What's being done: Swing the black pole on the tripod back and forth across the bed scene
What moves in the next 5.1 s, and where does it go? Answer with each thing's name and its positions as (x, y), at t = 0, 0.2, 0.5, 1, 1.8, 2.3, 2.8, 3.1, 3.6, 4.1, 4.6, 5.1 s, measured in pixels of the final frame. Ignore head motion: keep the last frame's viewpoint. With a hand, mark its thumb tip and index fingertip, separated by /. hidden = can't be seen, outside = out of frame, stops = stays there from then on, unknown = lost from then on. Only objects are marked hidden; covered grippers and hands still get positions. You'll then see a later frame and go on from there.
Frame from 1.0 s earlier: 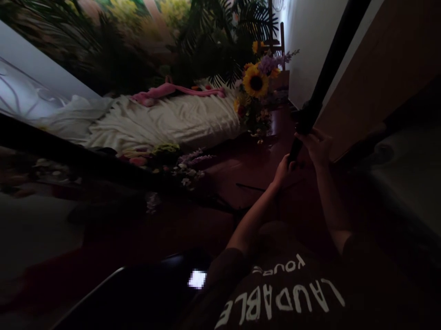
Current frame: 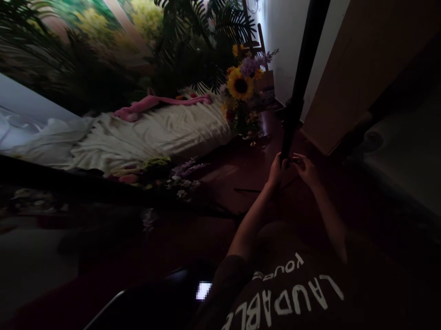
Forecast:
black light stand pole: (141, 197) (141, 197) (141, 197) (141, 197) (141, 197) (136, 194) (144, 192) (140, 194) (127, 197) (146, 194) (150, 197) (157, 193)
left hand: (286, 159)/(285, 153) (286, 159)/(285, 154) (286, 160)/(285, 154) (286, 159)/(285, 154) (210, 219)/(215, 220) (197, 205)/(199, 201) (202, 201)/(199, 199) stops
right hand: (294, 164)/(294, 154) (294, 160)/(295, 153) (294, 158)/(294, 158) (292, 159)/(291, 159) (276, 178)/(274, 175) (222, 196)/(217, 203) (212, 204)/(214, 200) (202, 203)/(196, 191) (128, 202)/(98, 173) (174, 210)/(166, 189) (210, 202)/(206, 188) (213, 195)/(214, 196)

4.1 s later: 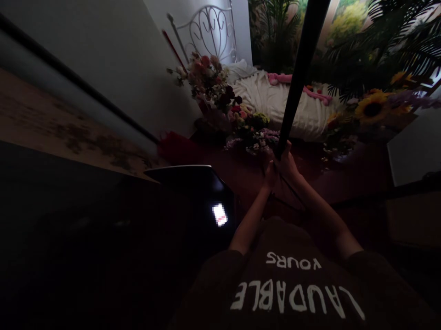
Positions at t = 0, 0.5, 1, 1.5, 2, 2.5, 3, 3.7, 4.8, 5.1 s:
black light stand pole: (410, 189) (410, 189) (410, 189) (410, 189) (410, 189) (410, 189) (413, 180) (412, 180) (408, 184) (403, 185)
left hand: (278, 164)/(278, 161) (279, 166)/(277, 162) (279, 165)/(276, 161) (279, 165)/(277, 161) (275, 171)/(273, 165) (311, 187)/(309, 185) (369, 200)/(370, 194) (369, 201)/(370, 196) (367, 203)/(369, 192) (366, 204)/(368, 190)
right hand: (272, 155)/(279, 141) (285, 171)/(290, 161) (287, 168)/(286, 170) (284, 170)/(284, 174) (294, 175)/(290, 179) (346, 204)/(342, 203) (381, 211)/(368, 210) (370, 209)/(371, 209) (376, 181)/(405, 176) (367, 184)/(377, 179)

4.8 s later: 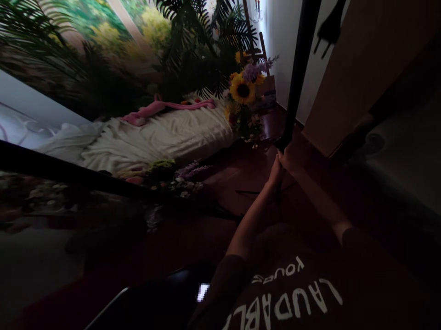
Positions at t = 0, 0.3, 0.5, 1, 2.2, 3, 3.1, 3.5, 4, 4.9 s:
black light stand pole: (145, 195) (145, 195) (145, 195) (145, 195) (156, 194) (155, 194) (155, 195) (144, 202) (140, 194) (125, 190)
left hand: (288, 160)/(283, 151) (288, 161)/(282, 150) (287, 160)/(285, 154) (287, 159)/(284, 154) (205, 213)/(204, 209) (204, 202)/(204, 200) (204, 201)/(204, 199) unknown
right hand: (275, 145)/(284, 127) (274, 150)/(277, 140) (283, 158)/(285, 148) (294, 157)/(294, 153) (235, 198)/(233, 198) (214, 198)/(216, 198) (214, 198)/(217, 198) (193, 212)/(192, 202) (168, 209)/(186, 203) (192, 205)/(190, 197)

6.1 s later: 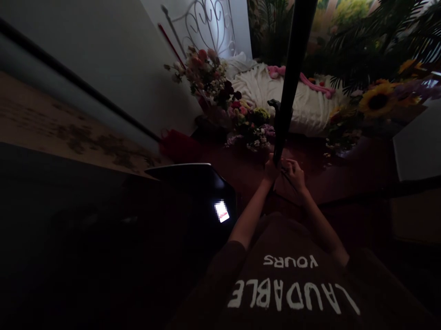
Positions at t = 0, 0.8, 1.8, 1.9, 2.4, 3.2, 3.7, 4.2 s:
black light stand pole: (398, 189) (398, 189) (398, 189) (398, 189) (398, 189) (402, 187) (405, 186) outside
left hand: (282, 159)/(278, 156) (281, 159)/(278, 158) (286, 188)/(282, 185) (294, 189)/(292, 185) (364, 200)/(366, 191) (371, 199)/(372, 197) (370, 199)/(373, 194) (373, 201)/(373, 197)
right hand: (289, 165)/(287, 162) (286, 163)/(284, 164) (310, 190)/(309, 191) (319, 192)/(318, 193) (381, 219)/(369, 214) (374, 207)/(375, 207) (373, 195)/(382, 192) (426, 177)/(430, 173)

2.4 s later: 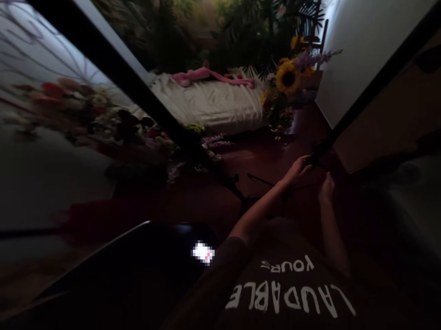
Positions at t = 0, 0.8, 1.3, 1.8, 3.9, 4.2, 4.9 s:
black light stand pole: (327, 144) (327, 142) (328, 140) (343, 122) (336, 134) stops
black light stand pole: (193, 147) (193, 147) (193, 147) (193, 147) (193, 147) (193, 147) (198, 139)
right hand: (328, 171)/(321, 172) (319, 167)/(320, 165) (313, 159)/(318, 152) (333, 130)/(335, 125) (290, 183)/(290, 180) (257, 179)/(254, 180) (239, 175)/(244, 173)

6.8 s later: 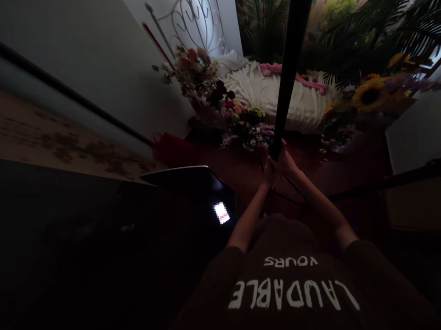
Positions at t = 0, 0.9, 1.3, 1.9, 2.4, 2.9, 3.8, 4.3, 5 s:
black light stand pole: (410, 177) (410, 177) (410, 177) (410, 177) (422, 168) (419, 167) (421, 167) (423, 164) (400, 176)
left hand: (276, 161)/(276, 158) (279, 161)/(273, 156) (276, 161)/(274, 157) (294, 181)/(290, 178) (360, 192)/(363, 183) (367, 193)/(368, 187) (368, 193)/(369, 188) (369, 194)/(369, 187) (365, 193)/(368, 183)
right hand: (270, 158)/(277, 137) (283, 166)/(284, 166) (284, 169)/(285, 164) (325, 197)/(328, 193) (370, 211)/(366, 206) (377, 199)/(367, 202) (383, 200)/(383, 201) unknown

